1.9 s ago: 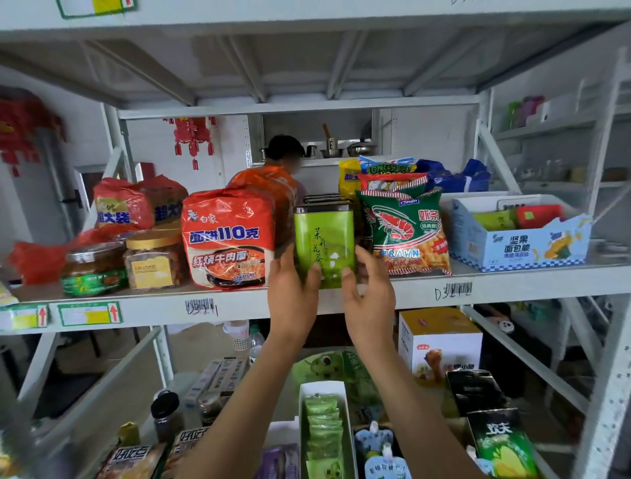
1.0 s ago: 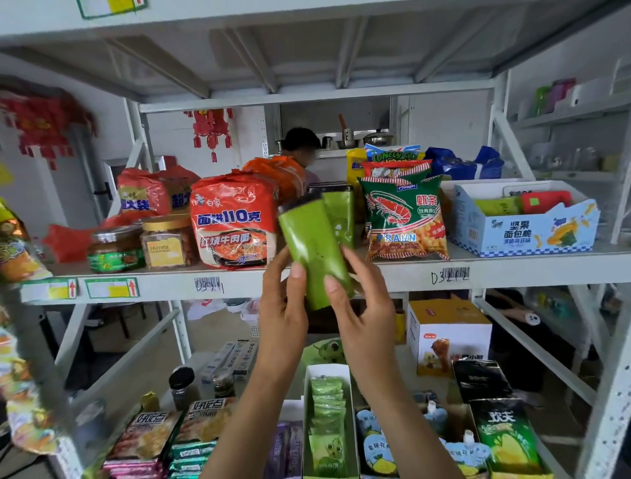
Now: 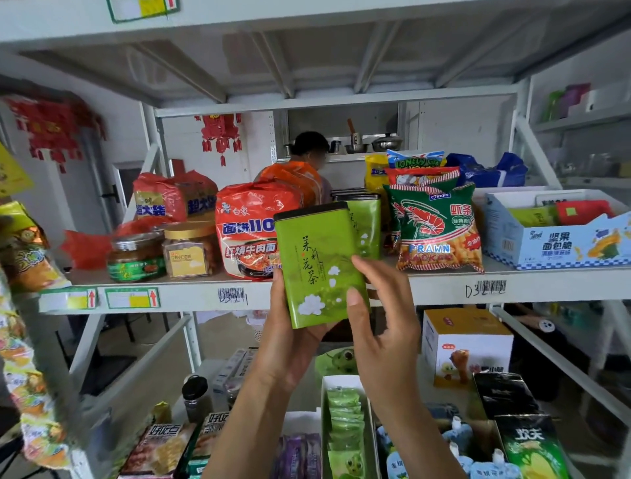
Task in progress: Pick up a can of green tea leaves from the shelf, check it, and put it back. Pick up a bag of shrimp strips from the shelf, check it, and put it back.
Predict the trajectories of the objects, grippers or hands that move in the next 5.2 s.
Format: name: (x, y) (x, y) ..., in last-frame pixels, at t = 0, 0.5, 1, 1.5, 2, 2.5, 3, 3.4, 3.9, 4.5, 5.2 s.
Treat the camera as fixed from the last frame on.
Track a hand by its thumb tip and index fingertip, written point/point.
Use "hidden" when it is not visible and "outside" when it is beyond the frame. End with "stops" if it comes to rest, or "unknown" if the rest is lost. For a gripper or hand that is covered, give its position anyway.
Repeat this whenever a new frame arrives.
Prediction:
green tea tin: (320, 265) (326, 251) (346, 238) stops
green shrimp strips bag: (436, 227) (436, 227) (436, 227) (436, 227) (436, 227) (436, 227) (433, 225) (436, 228) (456, 232) (501, 275) (502, 279)
left hand: (287, 267)/(332, 260) (298, 253)/(311, 233) (322, 260)/(325, 242) (334, 256)/(328, 236) (323, 267)/(325, 245) (341, 273)/(330, 246) (432, 241)/(399, 221) (430, 240)/(404, 231) (448, 253)/(429, 237) (487, 293)/(487, 284) (489, 291)/(481, 287)
right hand: (356, 288)/(356, 260) (327, 290)/(349, 259) (385, 258)/(386, 241) (376, 260)/(383, 232) (367, 268)/(380, 234) (408, 258)/(415, 237) (474, 236)/(477, 226) (476, 243)/(474, 242) (510, 251)/(499, 240) (578, 283)/(542, 274) (583, 288)/(541, 281)

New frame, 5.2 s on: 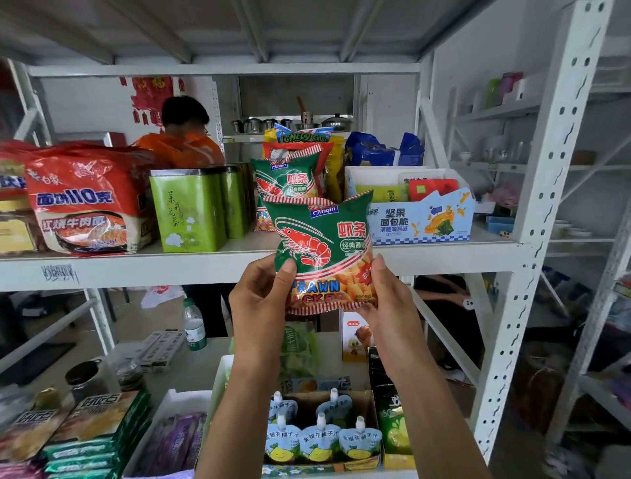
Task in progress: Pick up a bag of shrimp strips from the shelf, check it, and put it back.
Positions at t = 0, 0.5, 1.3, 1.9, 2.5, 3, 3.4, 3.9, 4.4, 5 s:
green shrimp strips bag: (322, 254) (342, 236) (304, 252) (320, 257) (317, 251) (311, 247) (275, 227) (307, 192) (287, 193) (285, 196)
left hand: (290, 264)/(292, 261) (289, 262)/(278, 242) (278, 262)/(277, 256) (281, 264)/(294, 254) (269, 271)/(279, 260) (259, 260)/(288, 261) (267, 256)/(246, 237) (279, 252)/(283, 226) (265, 221)/(249, 195) (268, 229)/(244, 203)
right hand: (373, 261)/(351, 255) (383, 251)/(368, 239) (360, 252)/(345, 245) (365, 264)/(358, 258) (364, 265)/(356, 249) (366, 260)/(353, 240) (340, 264)/(339, 243) (306, 234)/(333, 210) (302, 211)/(316, 201) (304, 228)/(323, 199)

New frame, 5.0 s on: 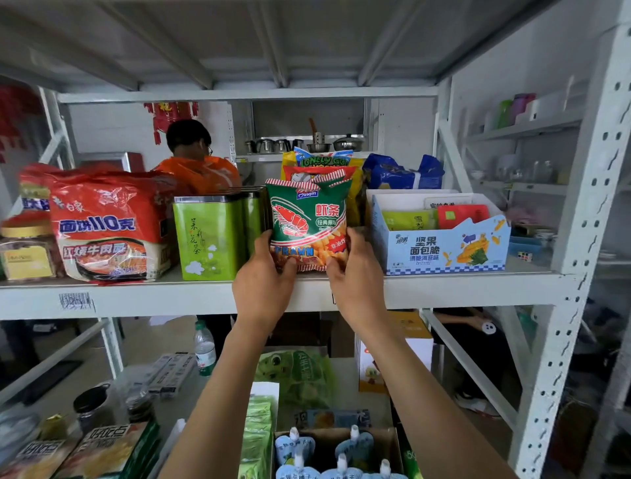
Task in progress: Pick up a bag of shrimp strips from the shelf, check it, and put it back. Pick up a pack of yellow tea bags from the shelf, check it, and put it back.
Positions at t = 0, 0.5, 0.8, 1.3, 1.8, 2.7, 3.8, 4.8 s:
yellow-green tea sachet: (409, 219) (409, 219) (409, 219) (409, 219) (409, 219) (418, 218) (419, 224) (401, 300)
left hand: (291, 256)/(266, 230) (292, 259)/(263, 228) (279, 257)/(259, 233) (269, 269)/(256, 247) (400, 230)/(401, 196) (398, 209)/(399, 202) (394, 219)/(402, 221) (369, 299)/(387, 291)
right hand: (329, 256)/(348, 225) (325, 258)/(353, 224) (325, 258)/(355, 227) (338, 267)/(359, 237) (470, 218)/(480, 196) (430, 209)/(429, 219) (449, 199)/(442, 206) (438, 299)/(417, 288)

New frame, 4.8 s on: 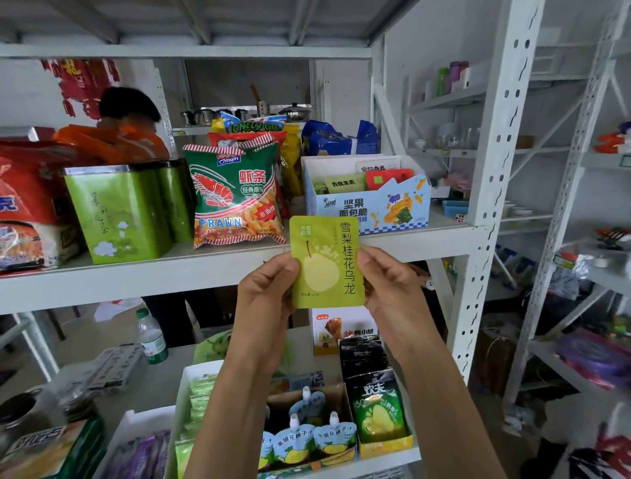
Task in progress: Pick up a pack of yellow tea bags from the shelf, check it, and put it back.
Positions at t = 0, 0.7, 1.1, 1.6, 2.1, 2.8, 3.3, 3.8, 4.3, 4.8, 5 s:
yellow-green tea sachet: (326, 262) (330, 267) (337, 263) (331, 261) (337, 260) (333, 260) (324, 264) (331, 224) (352, 105) (347, 141) (345, 149)
left hand: (295, 264)/(313, 254) (295, 268)/(313, 259) (316, 274)/(320, 245) (317, 275)/(324, 262) (299, 275)/(310, 270) (295, 274)/(307, 269) (288, 277)/(301, 273) (331, 261)/(341, 252) (315, 150)/(317, 122) (319, 168)/(315, 135) (320, 172)/(326, 147)
right hand: (359, 257)/(342, 248) (359, 257)/(341, 253) (360, 253)/(349, 253) (358, 260)/(346, 254) (364, 262)/(358, 264) (363, 261)/(358, 263) (356, 262)/(352, 262) (343, 242)/(325, 239) (358, 149)/(360, 139) (362, 162)/(361, 132) (362, 171)/(356, 155)

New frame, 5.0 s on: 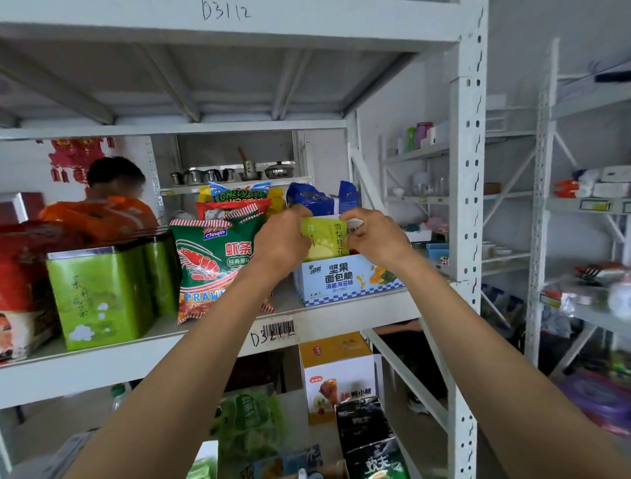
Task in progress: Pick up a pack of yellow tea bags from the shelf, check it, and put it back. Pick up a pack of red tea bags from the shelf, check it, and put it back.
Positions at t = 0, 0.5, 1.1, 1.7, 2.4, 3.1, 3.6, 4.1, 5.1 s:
yellow-green tea sachet: (324, 240) (332, 259) stops
red tea sachet: (368, 247) (368, 247) (378, 234) (367, 235) (347, 312) (355, 315) (347, 313) (360, 309) (357, 305)
left hand: (305, 238)/(309, 214) (330, 231)/(336, 214) (356, 229)/(361, 233) (324, 199)/(327, 197) (317, 302)/(331, 291) (314, 307)/(313, 289) (345, 332)/(352, 309) (324, 332)/(342, 310) (319, 327)/(338, 307)
right hand: (345, 235)/(338, 220) (378, 220)/(365, 215) (396, 221)/(382, 221) (384, 230)/(379, 231) (379, 300)/(365, 297) (385, 305)/(377, 304) (365, 315)/(349, 315) (393, 312)/(383, 309) (389, 313)/(378, 309)

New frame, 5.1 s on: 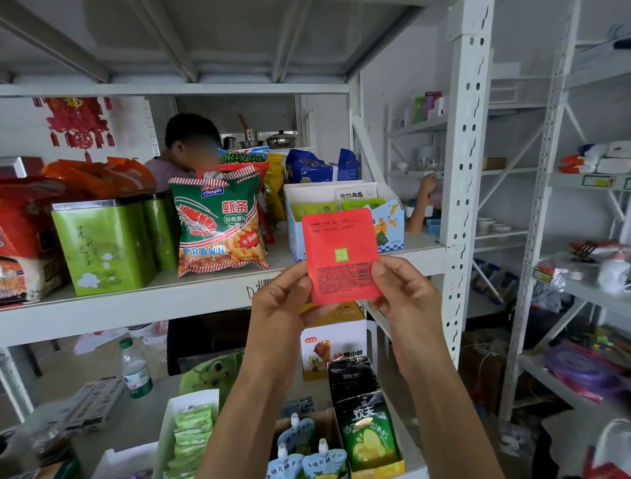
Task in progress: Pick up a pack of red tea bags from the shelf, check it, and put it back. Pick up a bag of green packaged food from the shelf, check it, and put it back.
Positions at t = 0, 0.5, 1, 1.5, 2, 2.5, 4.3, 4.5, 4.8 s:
red tea sachet: (342, 255) (336, 244) (367, 202) (367, 172) (366, 201) (373, 202) hidden hidden hidden
green and black snack pouch: (368, 431) (368, 431) (368, 431) (368, 431) (368, 431) (368, 431) (372, 429) (374, 420) (377, 409)
left hand: (309, 278)/(326, 260) (319, 269)/(330, 242) (337, 203)/(319, 170) (340, 179)/(343, 172) (352, 204)/(351, 193) (351, 185)/(356, 168) (367, 435)/(369, 429) (363, 427)/(362, 422) (364, 413)/(365, 418)
right hand: (374, 266)/(364, 264) (357, 252)/(346, 236) (385, 202)/(373, 209) (383, 169)/(382, 160) (393, 190)/(382, 189) (404, 185)/(391, 183) (385, 426)/(384, 423) (391, 409)/(388, 407) (393, 390)/(394, 400)

